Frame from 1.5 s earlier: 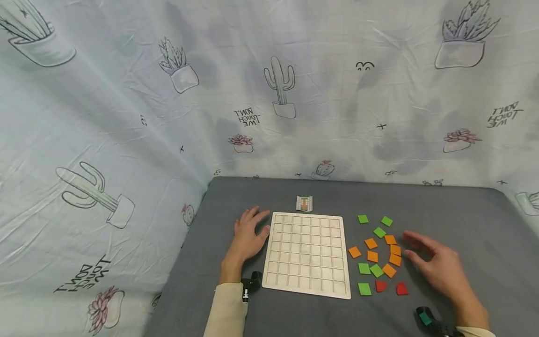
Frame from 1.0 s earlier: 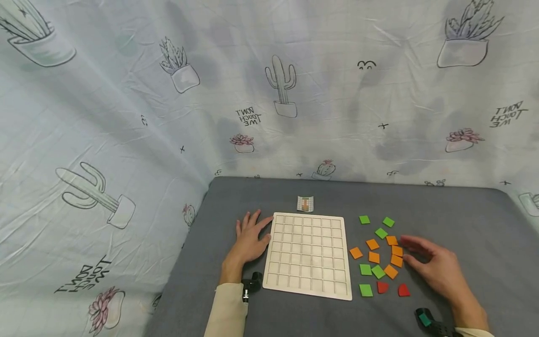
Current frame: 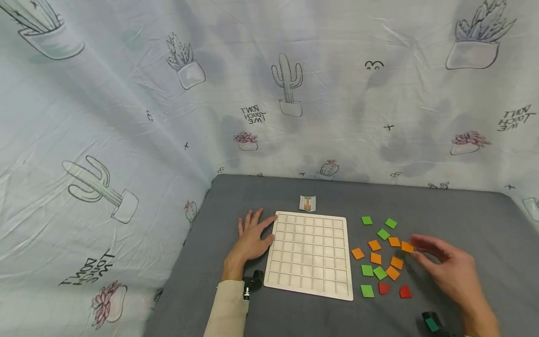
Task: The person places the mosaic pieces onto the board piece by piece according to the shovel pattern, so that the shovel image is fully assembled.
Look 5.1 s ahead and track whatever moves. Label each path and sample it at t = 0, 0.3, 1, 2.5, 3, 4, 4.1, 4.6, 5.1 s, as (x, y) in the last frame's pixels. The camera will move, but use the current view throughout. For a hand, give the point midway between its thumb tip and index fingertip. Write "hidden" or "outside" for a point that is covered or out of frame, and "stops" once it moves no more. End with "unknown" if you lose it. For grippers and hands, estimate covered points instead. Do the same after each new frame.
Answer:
orange square tile: (407, 247) (398, 236) (350, 217) (309, 229) stops
right hand: (411, 247) (402, 237) (353, 217) (310, 228) (308, 228) (340, 233) (349, 236) (392, 255) (404, 267)

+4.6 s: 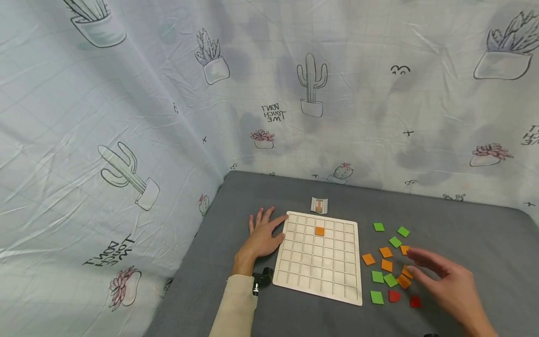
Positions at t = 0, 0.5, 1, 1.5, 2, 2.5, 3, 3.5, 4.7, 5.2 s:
orange square tile: (407, 272) (407, 272) (407, 272) (408, 271) (408, 271) (413, 271) (410, 258) (381, 244) (328, 237) (322, 240)
right hand: (407, 261) (418, 275) (412, 275) (410, 275) (410, 273) (416, 272) (414, 259) (383, 245) (329, 237) (322, 240)

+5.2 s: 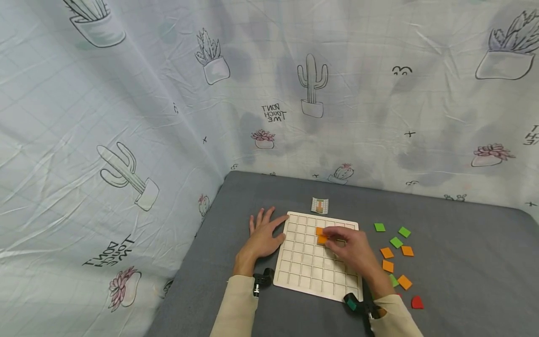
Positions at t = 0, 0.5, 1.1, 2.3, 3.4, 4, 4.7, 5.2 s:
right hand: (323, 240) (319, 241) (320, 241) (387, 253) (417, 252) (413, 251) stops

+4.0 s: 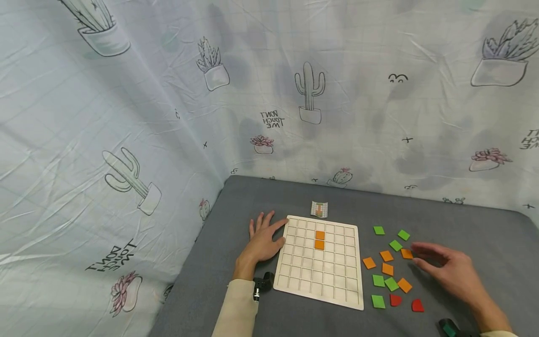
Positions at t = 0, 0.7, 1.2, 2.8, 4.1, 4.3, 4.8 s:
orange square tile: (407, 254) (407, 252) (407, 254) (362, 252) (325, 249) (323, 251) (320, 254)
right hand: (411, 256) (408, 253) (408, 255) (363, 255) (326, 250) (324, 251) (320, 255)

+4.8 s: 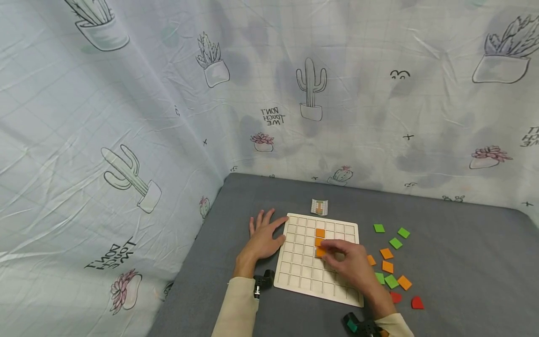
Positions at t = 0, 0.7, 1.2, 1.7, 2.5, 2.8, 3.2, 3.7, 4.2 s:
right hand: (320, 253) (318, 253) (317, 254) (318, 253) (318, 254) (318, 253) (319, 252) (327, 254) (357, 260)

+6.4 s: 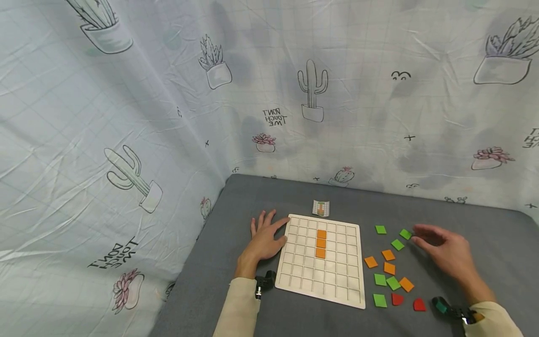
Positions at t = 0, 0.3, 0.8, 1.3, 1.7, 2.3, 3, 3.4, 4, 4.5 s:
green square tile: (406, 234) (406, 234) (405, 234) (405, 235) (405, 235) (406, 235) (404, 232) (389, 231) (356, 224) (334, 220)
right hand: (413, 236) (411, 236) (409, 236) (409, 236) (408, 236) (410, 237) (407, 234) (391, 233) (358, 224) (335, 221)

